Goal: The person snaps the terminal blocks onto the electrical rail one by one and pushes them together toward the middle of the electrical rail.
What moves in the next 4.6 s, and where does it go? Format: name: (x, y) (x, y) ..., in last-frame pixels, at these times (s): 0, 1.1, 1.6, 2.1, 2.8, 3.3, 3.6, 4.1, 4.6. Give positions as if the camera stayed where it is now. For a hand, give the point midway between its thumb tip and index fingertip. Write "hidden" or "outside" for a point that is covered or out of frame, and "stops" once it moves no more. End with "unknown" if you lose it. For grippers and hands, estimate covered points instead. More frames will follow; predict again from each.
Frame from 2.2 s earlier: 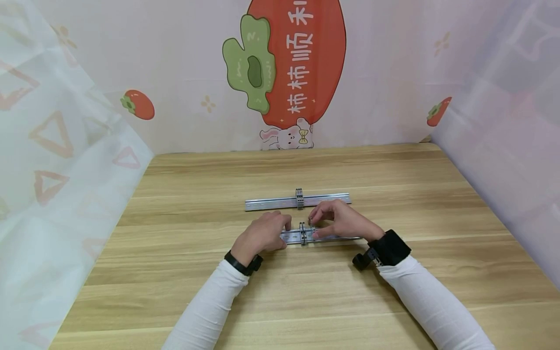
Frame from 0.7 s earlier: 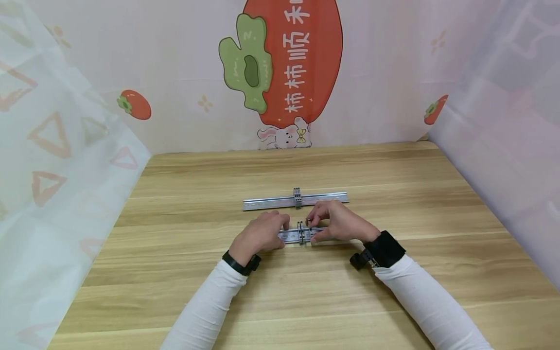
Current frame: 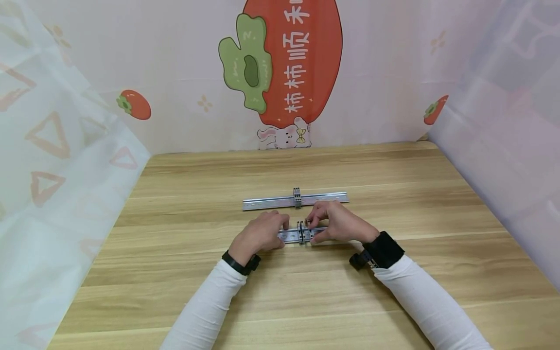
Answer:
left hand: (281, 240) (281, 240) (281, 240) (281, 240) (282, 240) (282, 239) (283, 239) (292, 242) (292, 243)

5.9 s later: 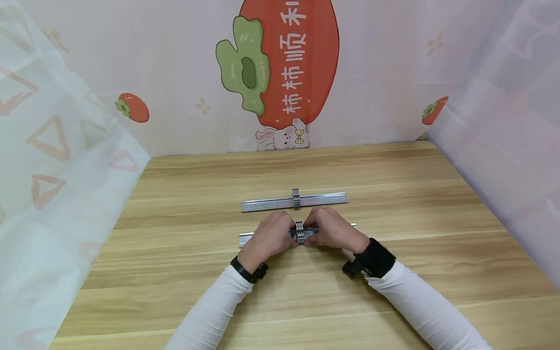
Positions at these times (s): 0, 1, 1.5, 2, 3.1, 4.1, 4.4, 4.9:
gray terminal block: (302, 232) (302, 233) (302, 227) (301, 223) stops
slotted metal rail with terminal blocks: (299, 235) (299, 235) (300, 230) (298, 226) stops
left hand: (291, 243) (262, 242) (257, 236) (257, 231) (239, 231) (235, 232) (235, 232) (273, 206)
right hand: (300, 238) (325, 236) (333, 229) (335, 226) (344, 221) (351, 220) (350, 221) (317, 205)

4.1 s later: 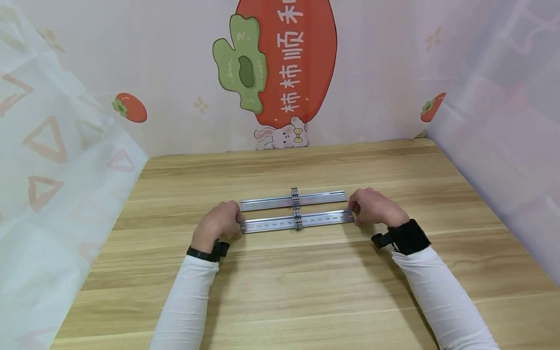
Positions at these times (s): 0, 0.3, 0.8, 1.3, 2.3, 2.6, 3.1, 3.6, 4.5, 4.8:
left hand: (234, 231) (234, 231) (272, 205) (286, 200) (285, 203) stops
right hand: (350, 219) (350, 220) (316, 204) (297, 198) (299, 204) stops

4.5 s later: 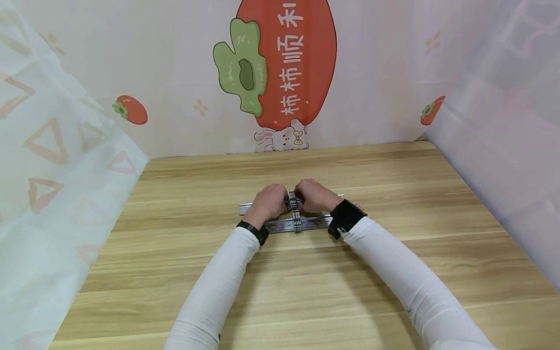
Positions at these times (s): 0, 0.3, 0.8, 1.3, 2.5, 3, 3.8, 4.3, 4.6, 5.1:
left hand: (282, 208) (282, 207) (282, 207) (284, 208) (282, 202) (252, 207) (241, 210) (248, 222) (241, 233) (242, 230)
right hand: (297, 205) (295, 206) (295, 207) (295, 207) (296, 199) (326, 201) (337, 200) (324, 210) (332, 224) (336, 222)

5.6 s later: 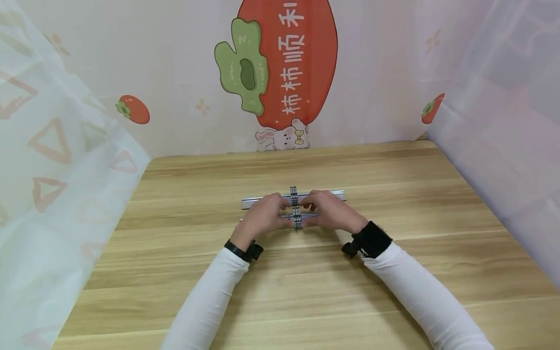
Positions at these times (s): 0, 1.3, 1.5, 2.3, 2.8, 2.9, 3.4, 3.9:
left hand: (289, 217) (289, 226) (290, 226) (290, 225) (267, 226) (258, 227) (240, 229) (239, 227)
right hand: (297, 216) (297, 223) (297, 223) (298, 223) (317, 218) (326, 218) (347, 220) (345, 215)

